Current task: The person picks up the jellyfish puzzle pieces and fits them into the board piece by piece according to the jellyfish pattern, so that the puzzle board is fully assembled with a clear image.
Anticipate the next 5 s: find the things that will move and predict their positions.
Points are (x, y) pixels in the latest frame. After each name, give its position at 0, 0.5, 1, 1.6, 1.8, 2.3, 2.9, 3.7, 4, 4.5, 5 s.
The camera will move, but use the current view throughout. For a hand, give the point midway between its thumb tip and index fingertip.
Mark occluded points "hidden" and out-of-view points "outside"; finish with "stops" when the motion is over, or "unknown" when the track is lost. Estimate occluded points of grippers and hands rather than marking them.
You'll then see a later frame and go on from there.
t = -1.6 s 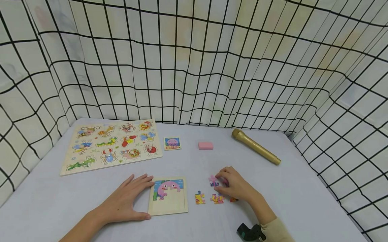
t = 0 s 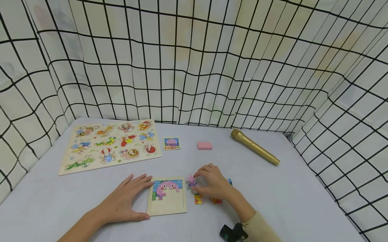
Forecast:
pink and purple jellyfish centre puzzle piece: (192, 182) (178, 185) (171, 190) (168, 193) stops
right hand: (186, 183) (174, 185) (165, 190) (163, 194) (163, 195) (161, 195) (161, 195) (168, 189) (177, 181) (195, 177) (212, 177)

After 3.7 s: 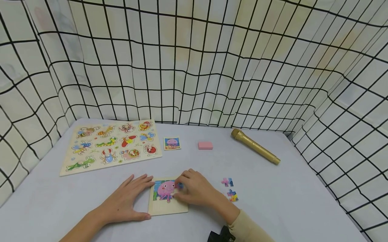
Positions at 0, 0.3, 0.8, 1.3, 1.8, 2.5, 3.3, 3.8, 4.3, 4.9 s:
pink and blue edge puzzle piece: (227, 182) (227, 182) (228, 182) (228, 182) (228, 182) (228, 182) (226, 181) (216, 179) (202, 179) (187, 186)
right hand: (168, 189) (177, 181) (196, 176) (213, 177) (221, 182) (221, 184) (219, 182) (209, 179) (195, 180) (180, 186)

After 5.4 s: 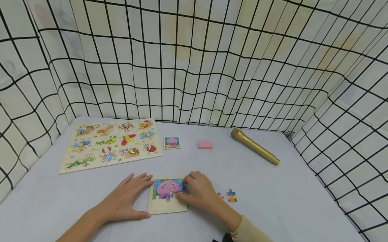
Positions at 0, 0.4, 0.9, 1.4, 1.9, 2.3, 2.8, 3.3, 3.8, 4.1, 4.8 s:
right hand: (173, 189) (171, 191) (171, 192) (173, 190) (176, 188) (184, 185) (187, 194) (193, 196) (194, 197) (194, 197) (190, 195)

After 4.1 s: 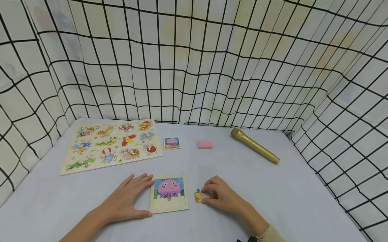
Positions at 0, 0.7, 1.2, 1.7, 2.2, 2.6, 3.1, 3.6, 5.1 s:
yellow corner puzzle piece with blue tab: (199, 197) (194, 194) (183, 194) (172, 198) (162, 200) (159, 202) stops
right hand: (194, 197) (190, 194) (178, 194) (168, 197) (159, 199) (156, 202) stops

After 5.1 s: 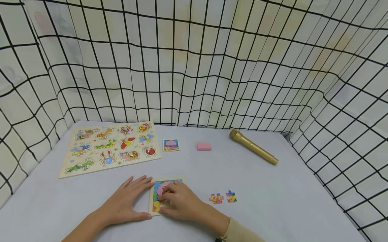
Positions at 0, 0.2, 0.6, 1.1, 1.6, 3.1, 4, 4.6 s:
yellow-orange puzzle piece with pink tentacles: (216, 199) (216, 199) (216, 199) (216, 199) (216, 199) (214, 199) (200, 196) (182, 199)
right hand: (153, 205) (155, 207) (167, 201) (188, 194) (202, 195) (207, 200) (191, 197) (175, 198)

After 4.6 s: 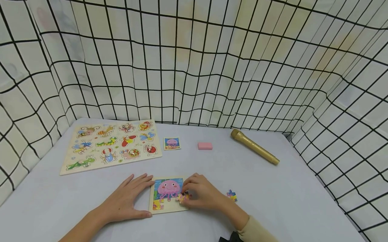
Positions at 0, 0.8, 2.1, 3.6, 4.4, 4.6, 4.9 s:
yellow-orange puzzle piece with pink tentacles: (183, 198) (168, 201) (165, 203) (165, 204) (169, 204) stops
right hand: (175, 197) (161, 202) (158, 199) (159, 202) (178, 191) (183, 190) (196, 187)

